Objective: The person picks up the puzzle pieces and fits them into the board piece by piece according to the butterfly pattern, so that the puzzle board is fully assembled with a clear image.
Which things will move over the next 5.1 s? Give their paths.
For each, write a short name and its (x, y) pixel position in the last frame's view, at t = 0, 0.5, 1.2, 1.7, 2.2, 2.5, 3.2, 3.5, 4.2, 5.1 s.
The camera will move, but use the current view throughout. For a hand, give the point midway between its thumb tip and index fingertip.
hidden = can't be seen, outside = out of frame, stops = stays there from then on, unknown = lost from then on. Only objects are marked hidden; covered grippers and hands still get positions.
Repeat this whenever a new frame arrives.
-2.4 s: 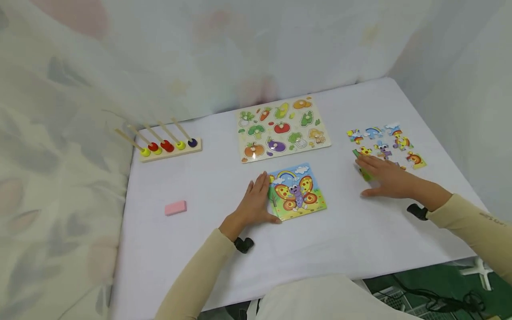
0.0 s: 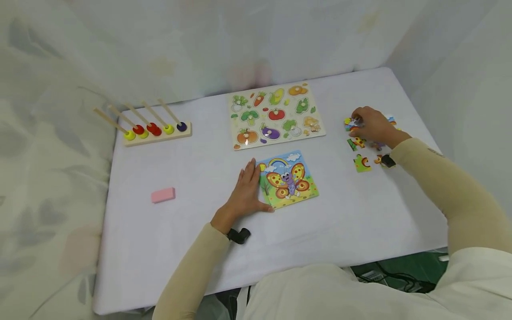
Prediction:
sun corner puzzle piece: (351, 124) (357, 118) (297, 144) (270, 167) stops
rainbow puzzle piece: (368, 122) (368, 122) (368, 122) (368, 122) (368, 122) (368, 122) (368, 122) (367, 122) (365, 122) (340, 112)
right hand: (346, 125) (352, 117) (294, 149) (269, 169) (266, 165) (266, 167) (268, 162) (313, 121) (367, 121) (341, 103)

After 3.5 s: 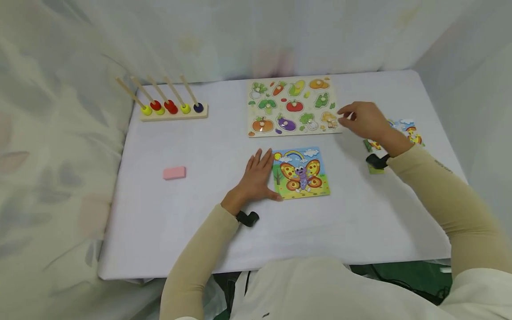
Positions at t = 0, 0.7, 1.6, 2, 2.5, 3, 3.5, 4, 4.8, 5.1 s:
rainbow puzzle piece: (389, 125) (386, 125) (363, 112) (317, 134) (295, 157) stops
right hand: (334, 118) (389, 124) (365, 103) (319, 129) (297, 154) (297, 155) (295, 156) (295, 159) (296, 158) (324, 136)

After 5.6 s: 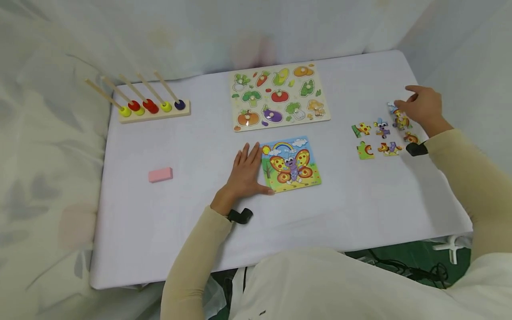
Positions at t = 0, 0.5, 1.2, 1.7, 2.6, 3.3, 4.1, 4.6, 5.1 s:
cloud corner puzzle piece: (394, 107) (393, 103) (390, 99) (325, 132) (289, 149) (301, 145) (312, 144) (303, 143) (300, 142)

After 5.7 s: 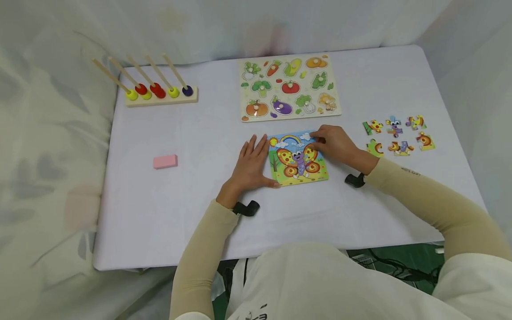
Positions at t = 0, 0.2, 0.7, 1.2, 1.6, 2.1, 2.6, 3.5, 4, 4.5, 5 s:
tree and wing puzzle piece: (373, 126) (373, 126) (373, 126) (373, 126) (373, 127) (373, 129) (375, 125) (314, 145) (282, 158) stops
right hand: (305, 141) (305, 141) (316, 128) (373, 119) (371, 126) (370, 129) (373, 125) (314, 143) (284, 158) (280, 160) (279, 161)

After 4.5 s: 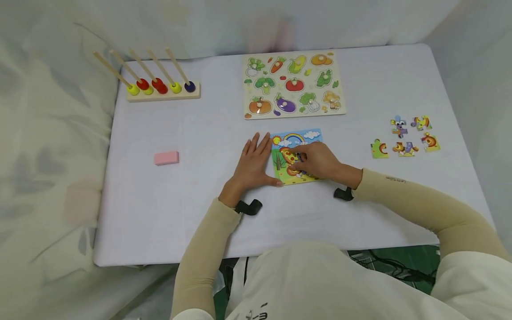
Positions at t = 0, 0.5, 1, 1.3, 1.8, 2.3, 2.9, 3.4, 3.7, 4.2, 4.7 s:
right hand: (283, 159) (281, 160) (281, 157) (281, 157) (280, 156) (283, 160) (356, 118) (403, 124) stops

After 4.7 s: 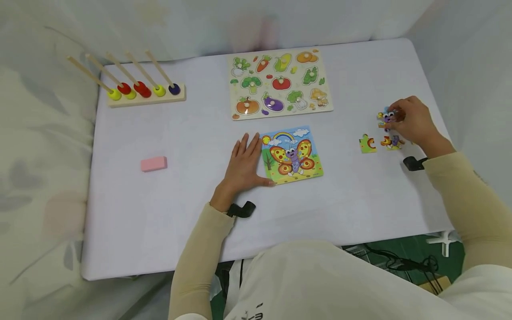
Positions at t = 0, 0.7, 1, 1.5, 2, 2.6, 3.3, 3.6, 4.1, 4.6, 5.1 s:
butterfly face puzzle piece: (388, 117) (389, 119) (389, 118) (388, 116) (377, 114) (324, 131) (293, 151) stops
right hand: (386, 118) (388, 115) (390, 115) (389, 111) (375, 112) (325, 133) (294, 149) (293, 150) (289, 152) stops

